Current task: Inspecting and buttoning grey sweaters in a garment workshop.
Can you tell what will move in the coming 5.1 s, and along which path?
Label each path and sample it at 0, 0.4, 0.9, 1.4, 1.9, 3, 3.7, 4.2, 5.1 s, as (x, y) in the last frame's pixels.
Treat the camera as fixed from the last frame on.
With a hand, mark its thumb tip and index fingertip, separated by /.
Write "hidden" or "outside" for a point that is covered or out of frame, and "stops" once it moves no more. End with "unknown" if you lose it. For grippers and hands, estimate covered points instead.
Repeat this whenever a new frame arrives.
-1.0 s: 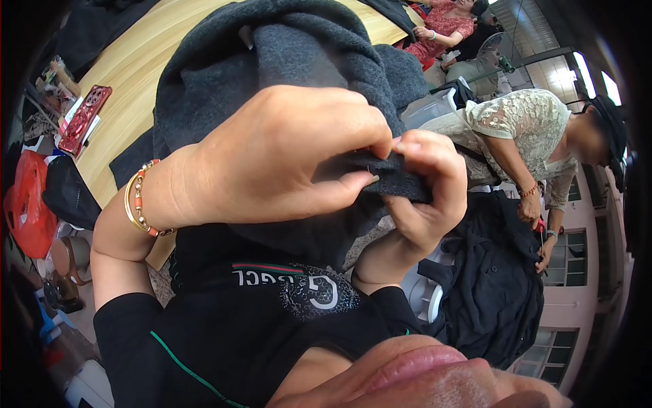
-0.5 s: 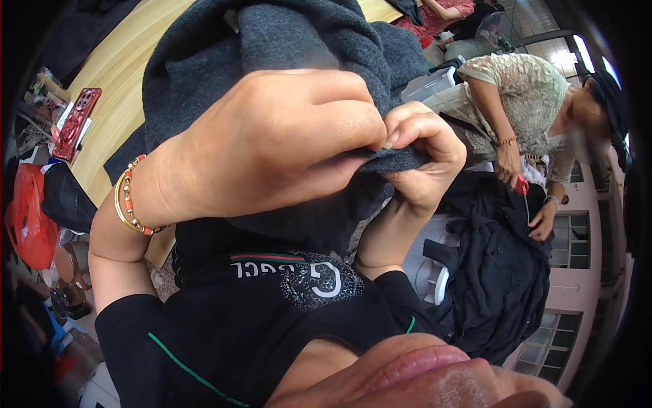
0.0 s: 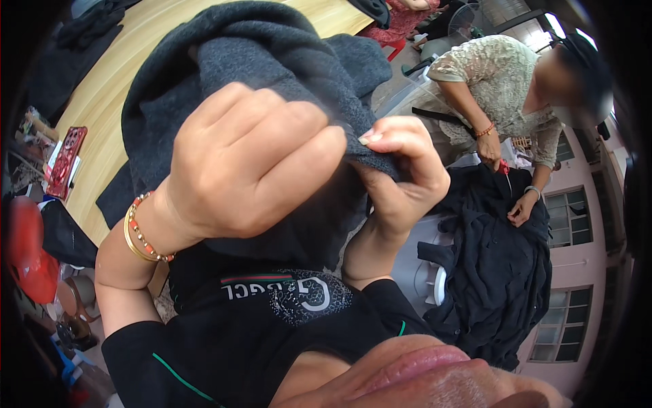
bundle of grey buttoned sweaters: (260, 82) (268, 122) (267, 126) (255, 114) (250, 112) (243, 117) (250, 149) (276, 147) (316, 161)
left hand: (300, 153)/(324, 135) (220, 161)/(231, 145) (230, 163)/(227, 158) (324, 213)/(329, 202) (320, 209)/(336, 170) (272, 196)/(290, 178) (149, 130)/(138, 99) (237, 127)/(222, 81) (257, 169)/(263, 110)
right hand: (345, 156)/(369, 139) (374, 184)/(373, 169) (388, 191)/(397, 175) (320, 243)/(319, 234) (325, 197)/(336, 194) (333, 203)/(326, 185) (349, 166)/(353, 157) (344, 186)/(345, 179) (342, 211)/(339, 203)

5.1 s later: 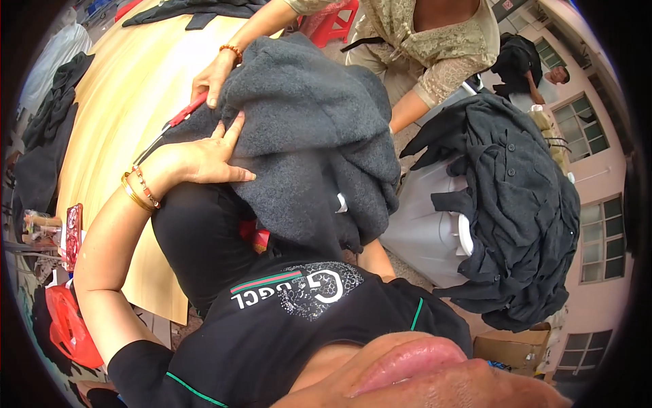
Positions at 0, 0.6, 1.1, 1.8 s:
bundle of grey buttoned sweaters: (311, 143) (368, 111) (368, 111) hidden
grey buttoned sweater: (192, 128) (192, 128) (297, 167) (347, 126)
left hand: (249, 178)/(236, 116) (255, 192)/(260, 169) (254, 188)/(257, 169) (249, 193)/(250, 175)
right hand: (351, 185)/(347, 177) (357, 159)/(343, 152) (354, 137)/(340, 133) (399, 138)/(383, 117)

